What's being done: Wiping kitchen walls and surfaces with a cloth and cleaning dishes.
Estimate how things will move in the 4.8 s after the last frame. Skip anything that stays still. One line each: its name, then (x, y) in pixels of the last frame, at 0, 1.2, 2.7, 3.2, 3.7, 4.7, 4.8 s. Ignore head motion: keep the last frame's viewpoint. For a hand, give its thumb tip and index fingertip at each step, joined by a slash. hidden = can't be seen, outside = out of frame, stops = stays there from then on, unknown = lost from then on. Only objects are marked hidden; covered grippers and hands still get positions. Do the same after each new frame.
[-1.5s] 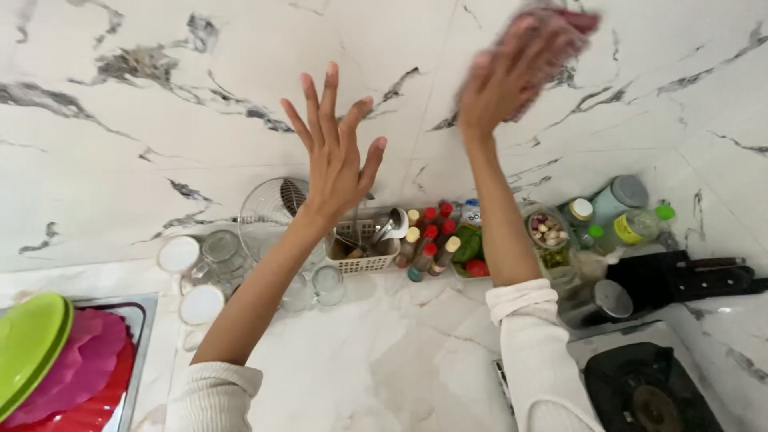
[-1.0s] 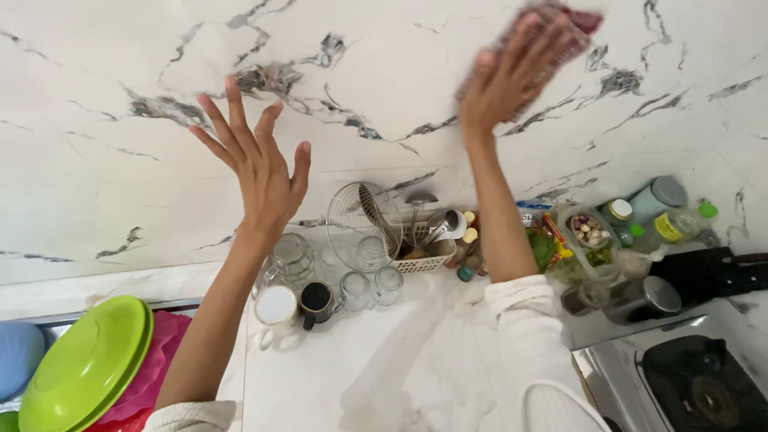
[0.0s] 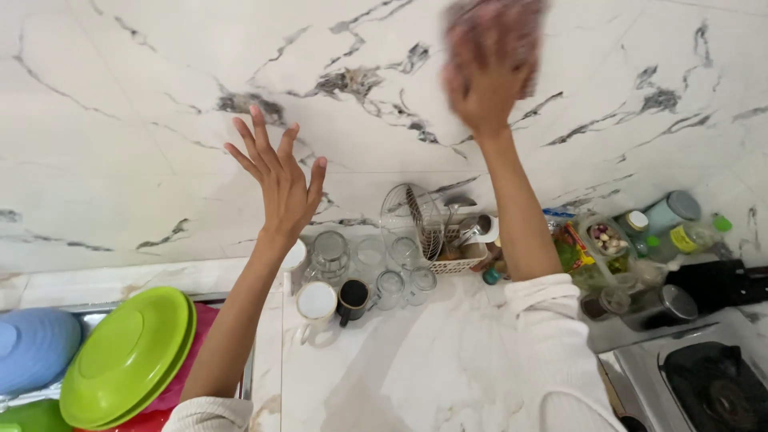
red and white checked cloth: (494, 38) (519, 50) (215, 182) (93, 113) (205, 102) (397, 83) (467, 84)
left hand: (324, 156)/(295, 125) (320, 181)/(287, 153) (148, 242)/(107, 214) (82, 246)/(39, 217) (63, 241)/(14, 211) (287, 190)/(262, 148) (318, 187)/(292, 138)
right hand: (444, 79)/(451, 40) (443, 27)/outside (216, 205)/(173, 204) (96, 128)/(61, 101) unknown

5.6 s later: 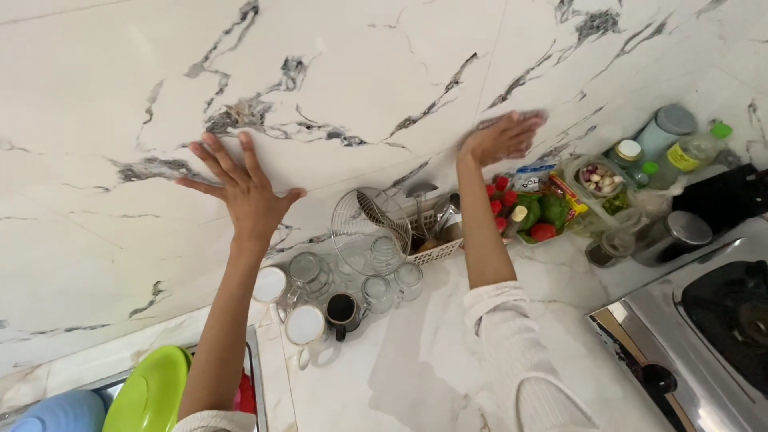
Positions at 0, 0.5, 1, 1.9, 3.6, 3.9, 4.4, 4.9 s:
red and white checked cloth: (510, 127) (505, 131) (369, 59) (266, 75) hidden outside (45, 310) outside
left hand: (308, 191)/(238, 133) (309, 192)/(250, 136) (309, 192)/(245, 136) (187, 254)/(110, 212) outside outside outside outside
right hand: (510, 109)/(542, 111) (509, 118)/(537, 128) (312, 64)/(328, 22) (212, 88)/(226, 40) unknown

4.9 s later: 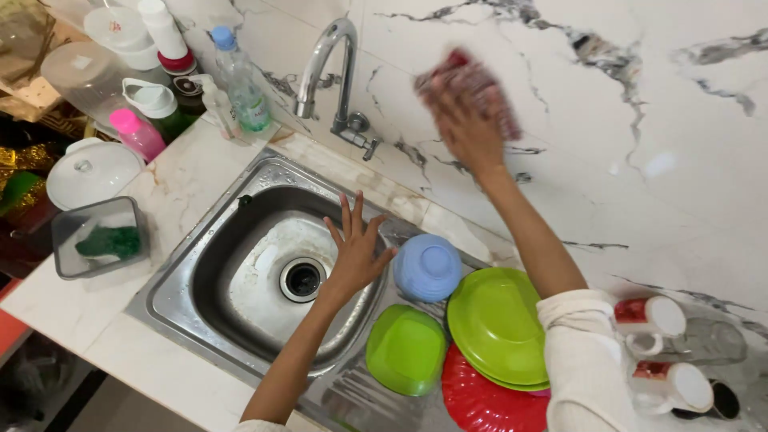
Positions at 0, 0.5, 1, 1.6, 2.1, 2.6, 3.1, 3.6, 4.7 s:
red and white checked cloth: (468, 94) (418, 147) (495, 210) (543, 234) (487, 137) (409, 35) (413, 160) (319, 103) (366, 170)
left hand: (396, 254)/(385, 221) (353, 242)/(349, 210) (358, 239)/(355, 208) (399, 245)/(398, 213) (417, 253)/(415, 220) (361, 242)/(356, 210) (282, 235)/(281, 202) (248, 218)/(246, 184) (253, 225)/(255, 195)
right hand: (446, 121)/(436, 95) (409, 168)/(385, 150) (494, 225)/(465, 215) (599, 238)/(604, 255) (466, 152)/(468, 131) (386, 62)/(378, 31) (381, 162)/(399, 149) (304, 122)/(292, 97) (348, 179)/(353, 160)

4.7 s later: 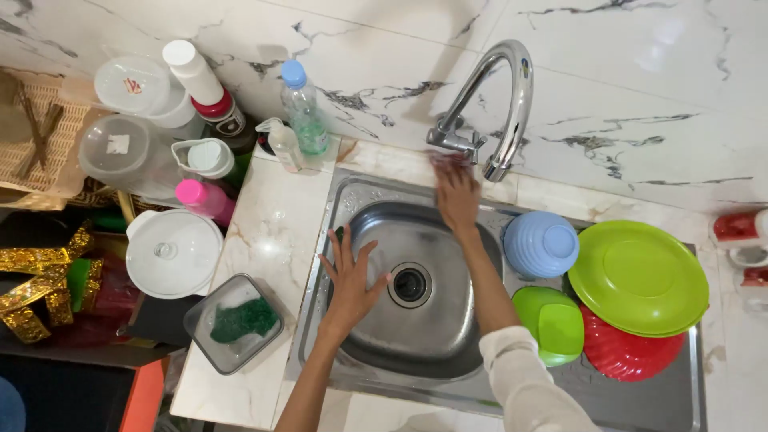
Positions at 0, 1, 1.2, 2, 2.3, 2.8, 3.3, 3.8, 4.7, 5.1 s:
red and white checked cloth: (451, 167) (331, 198) (308, 204) (288, 262) (311, 328) (262, 274) (315, 193) (289, 247) (326, 278) (306, 285)
clear square container with green sponge: (234, 324) (234, 324) (246, 324) (224, 346) (224, 365) (196, 341) (224, 280) (229, 260) (288, 211) (296, 216)
left hand: (390, 274)/(375, 241) (242, 346)/(203, 353) (239, 352)/(227, 361) (212, 378)/(211, 392) (212, 397)/(210, 411) (184, 376)/(179, 388) (205, 306)/(194, 315) (210, 284)/(200, 292) (281, 235)/(269, 241) (271, 262)/(257, 266)
right hand: (433, 182)/(432, 159) (331, 214)/(319, 197) (316, 219)/(300, 205) (299, 282)/(276, 283) (323, 342)/(300, 347) (257, 302)/(239, 277) (309, 207)/(302, 183) (283, 265)/(272, 237) (321, 283)/(317, 262) (291, 314)/(283, 293)

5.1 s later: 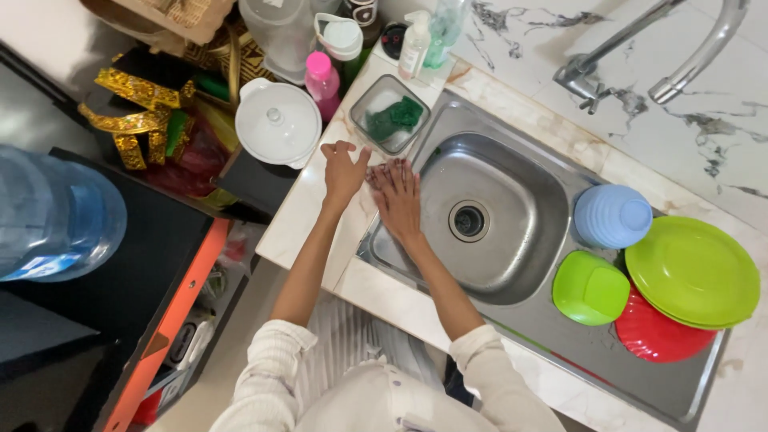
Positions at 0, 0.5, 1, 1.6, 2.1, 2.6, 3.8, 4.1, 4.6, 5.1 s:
red and white checked cloth: (391, 180) (324, 177) (387, 228) (517, 332) (577, 376) (523, 352) (469, 132) (527, 149) (581, 172) (565, 168)
left hand: (367, 148)/(350, 149) (281, 239)/(271, 237) (290, 287)/(279, 280) (383, 323)/(373, 311) (470, 327)/(458, 313) (483, 329)/(470, 316) (382, 205)/(374, 200) (402, 190)/(396, 181) (455, 194)/(455, 167) (459, 229)/(458, 212)
right hand: (371, 202)/(369, 181) (307, 189)/(302, 164) (362, 236)/(374, 214) (492, 319)/(506, 306) (556, 371)/(578, 357) (507, 354)/(525, 333) (461, 132)/(458, 118) (518, 153)/(520, 129) (565, 180)/(583, 154) (552, 176)/(572, 155)

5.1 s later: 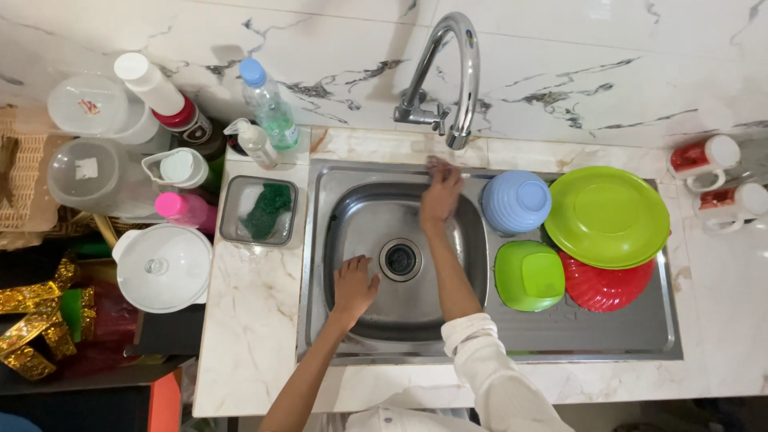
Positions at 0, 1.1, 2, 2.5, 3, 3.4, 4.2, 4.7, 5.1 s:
red and white checked cloth: (442, 174) (395, 243) (385, 259) (377, 245) (400, 210) (403, 189) (401, 203) (387, 206) (402, 193)
chrome tap handle: (440, 120) (440, 120) (440, 120) (440, 120) (425, 122) (435, 108) (437, 111) (434, 98) (434, 98)
left hand: (376, 275)/(369, 258) (377, 234)/(386, 236) (386, 252)/(385, 271) (378, 223)/(370, 220) (405, 171)/(402, 169) (407, 169)/(401, 163) (411, 185)/(407, 183) (399, 182)/(395, 185) (408, 178)/(398, 187)
right hand: (436, 186)/(441, 161) (392, 245)/(398, 236) (392, 245)/(391, 256) (410, 133)/(407, 147) (422, 85)/(412, 93) (427, 86)/(419, 90) (420, 116)/(425, 110) (381, 146)/(387, 161) (406, 176)/(403, 174)

